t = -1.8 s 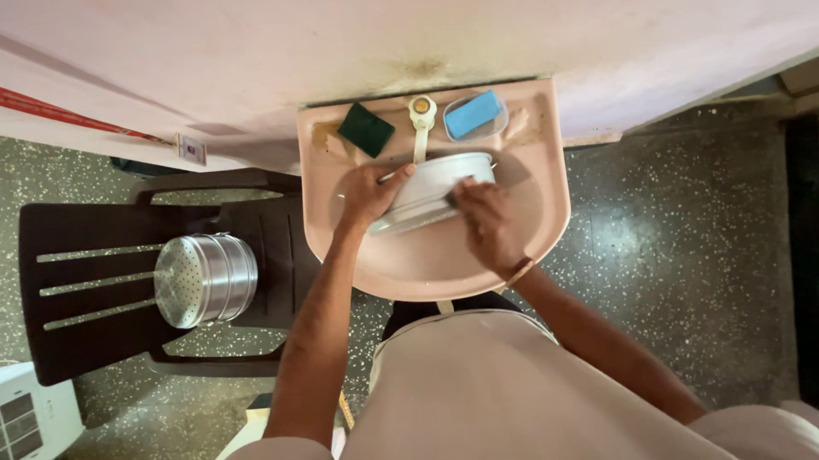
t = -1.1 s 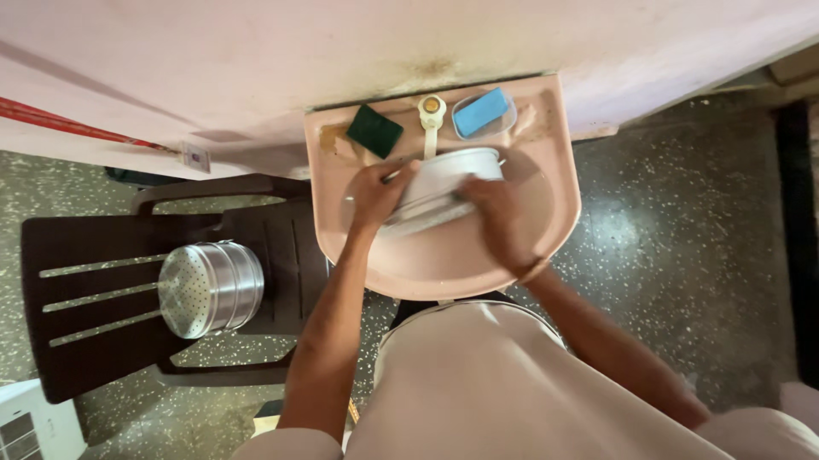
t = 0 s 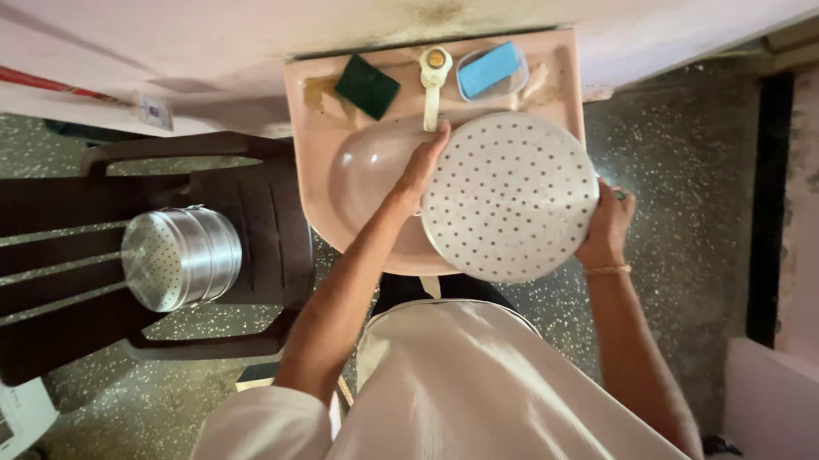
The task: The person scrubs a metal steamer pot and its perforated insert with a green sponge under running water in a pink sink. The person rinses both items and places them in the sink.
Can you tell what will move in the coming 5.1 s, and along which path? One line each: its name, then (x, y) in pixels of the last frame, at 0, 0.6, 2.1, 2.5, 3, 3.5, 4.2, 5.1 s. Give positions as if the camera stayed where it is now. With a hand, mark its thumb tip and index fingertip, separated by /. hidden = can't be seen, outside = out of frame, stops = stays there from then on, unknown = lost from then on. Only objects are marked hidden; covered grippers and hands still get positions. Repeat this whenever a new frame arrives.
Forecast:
large perforated metal steamer insert: (509, 197) (472, 208) (445, 189) (445, 189) (445, 189) (442, 176) (446, 178) (448, 180)
small worn green scrub pad: (617, 193) (569, 190) (455, 138) (442, 132) (450, 167) (430, 139) hidden hidden
left hand: (447, 130)/(460, 147) (430, 148)/(419, 169) (433, 68)/(444, 32) (452, 58)/(449, 63) (411, 111)/(405, 87) (411, 184)/(400, 152) (391, 173)/(380, 148) (389, 171)/(379, 151)
right hand: (598, 180)/(605, 187) (558, 184)/(565, 185) (451, 132)/(447, 126) (440, 133)/(429, 124) (448, 172)/(433, 166) (446, 160)/(426, 133) (431, 201)/(402, 179) (438, 193)/(433, 154)

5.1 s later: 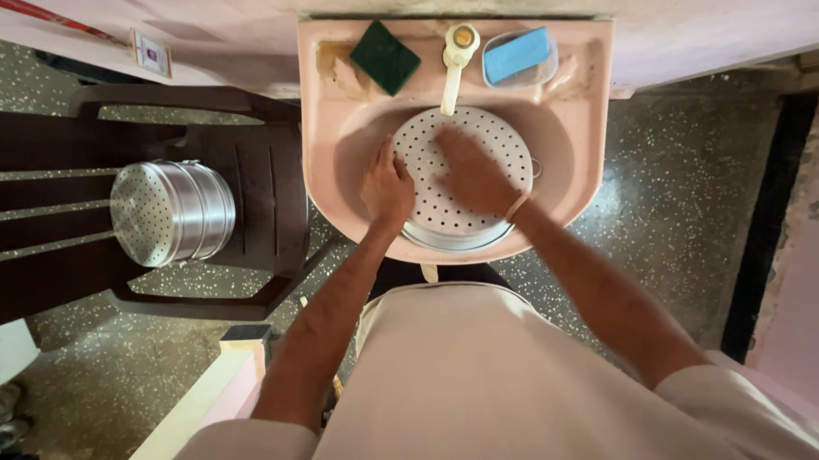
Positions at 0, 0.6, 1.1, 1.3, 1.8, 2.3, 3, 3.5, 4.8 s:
small worn green scrub pad: hidden hidden (452, 206) (509, 173) (508, 57) (510, 75) (500, 177) hidden (472, 131)
left hand: (400, 160)/(391, 139) (397, 165)/(392, 144) (396, 162)/(392, 143) (397, 162)/(393, 144) (395, 160)/(390, 142) (395, 160)/(390, 142) (398, 160)/(392, 142) (365, 147)/(369, 138) (382, 160)/(379, 165)
right hand: (450, 190)/(449, 149) (451, 242)/(439, 203) (467, 218)/(451, 196) (515, 174)/(506, 160) (518, 58)/(518, 36) (526, 73)/(519, 58) (502, 195)/(486, 180) (464, 194)/(460, 156) (470, 158)/(463, 129)

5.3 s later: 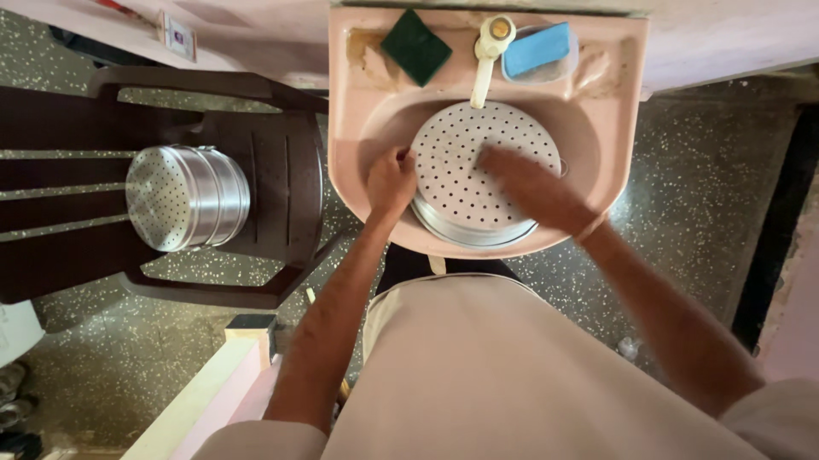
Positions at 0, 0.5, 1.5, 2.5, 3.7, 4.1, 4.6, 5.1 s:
small worn green scrub pad: (484, 158) (441, 127) hidden (472, 113) (487, 180) (507, 133) (505, 160) (493, 146)
left hand: (412, 151)/(406, 149) (452, 193)/(407, 138) (448, 191)/(404, 147) (446, 194)/(414, 137) (451, 222)/(418, 141) (462, 231)/(420, 141) stops
right hand: (495, 183)/(476, 165) (452, 156)/(429, 141) (453, 153)/(426, 134) (481, 143)/(459, 114) (508, 203)/(486, 182) (499, 155)/(512, 124) (509, 180)/(491, 162) (506, 161)/(497, 141)

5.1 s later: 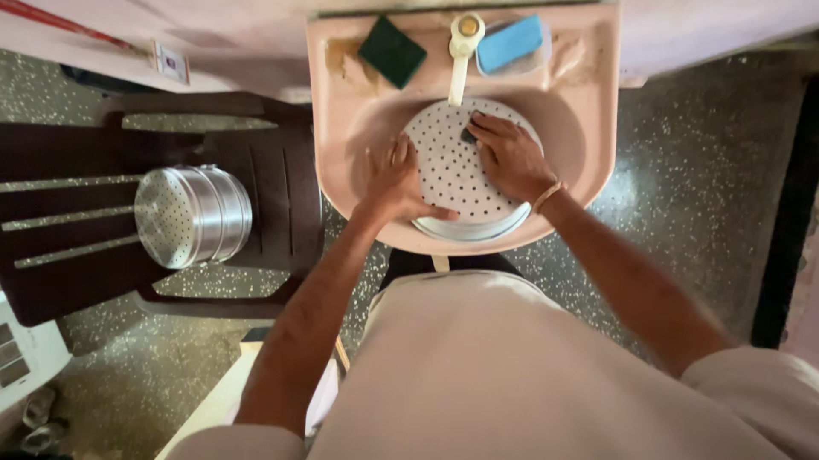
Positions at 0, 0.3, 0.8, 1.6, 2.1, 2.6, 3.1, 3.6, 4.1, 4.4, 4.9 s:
small worn green scrub pad: (471, 133) (459, 141) (456, 160) (485, 166) (464, 170) (443, 175) (423, 179) (450, 193) (478, 207) (477, 196) (475, 178)
left hand: (451, 224)/(405, 137) (450, 226)/(407, 138) (449, 226)/(407, 138) (492, 187)/(479, 136) (500, 180)/(506, 147) (468, 176)/(465, 137) (443, 191)/(431, 147) (445, 208)/(448, 168) (505, 242)/(515, 202) (432, 177)/(423, 138) (519, 207)/(516, 164)
right hand: (485, 146)/(475, 128) (479, 161)/(460, 154) (470, 177)/(453, 167) (505, 157)/(493, 147) (551, 145)/(547, 133) (544, 146)/(542, 133) (545, 142)/(542, 131) (544, 140)/(542, 128) (544, 142)/(541, 129) (546, 143)/(543, 129) (544, 143)/(538, 135)

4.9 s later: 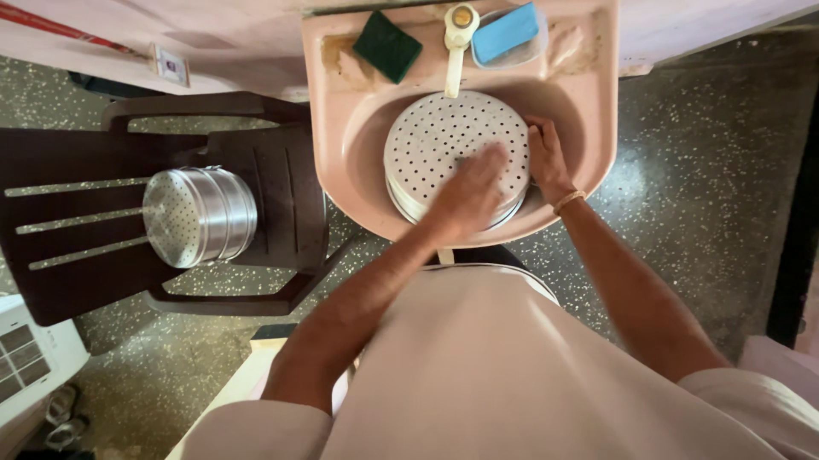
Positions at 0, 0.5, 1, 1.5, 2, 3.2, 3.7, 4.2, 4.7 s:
small worn green scrub pad: (462, 166) (444, 146) (458, 148) (472, 150) hidden (481, 135) (482, 111) (446, 101) (481, 103)
left hand: (507, 192)/(502, 150) (497, 176)/(477, 131) (456, 144)/(438, 106) (525, 184)/(505, 137) (456, 137)/(445, 101) (456, 217)/(428, 135) (453, 216)/(426, 134) (454, 212)/(411, 122) (458, 207)/(398, 118)
right hand: (532, 129)/(526, 122) (540, 125)/(527, 127) (516, 145)/(523, 128) (574, 118)/(522, 117) (502, 149)/(526, 115) (490, 154)/(490, 122) (484, 127)/(494, 99) (433, 121)/(448, 109) (471, 123)/(474, 117)

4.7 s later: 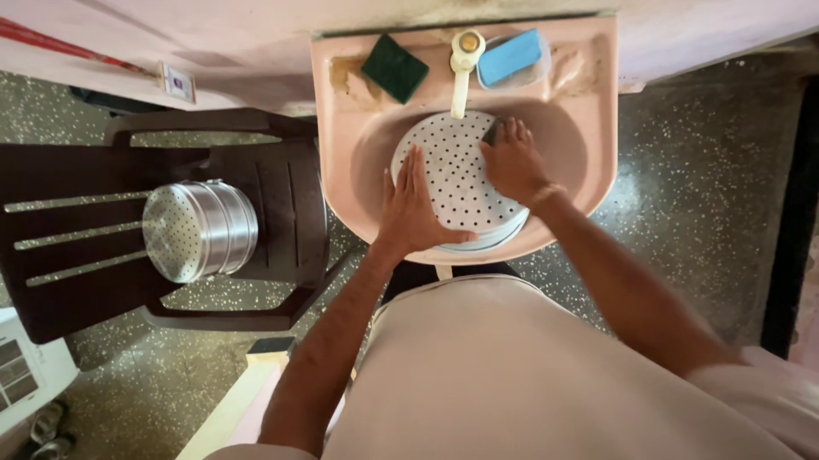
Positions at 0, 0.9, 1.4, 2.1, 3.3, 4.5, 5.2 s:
large perforated metal steamer insert: (461, 180) (468, 181) (463, 182) (463, 181) (464, 188) (456, 197) (453, 189)
small worn green scrub pad: (493, 133) (416, 135) (489, 142) (502, 129) (507, 142) (513, 171) (475, 142)
left hand: (471, 239)/(413, 150) (472, 240)/(412, 150) (473, 242)/(413, 151) (472, 241)/(415, 152) (480, 230)/(437, 155) (493, 216)/(451, 138) (474, 198)/(438, 135)
right hand: (483, 153)/(485, 146) (419, 152)/(417, 131) (499, 148)/(487, 144) (499, 138)/(488, 132) (522, 152)/(496, 141) (522, 174)/(505, 166) (490, 157)/(468, 145)

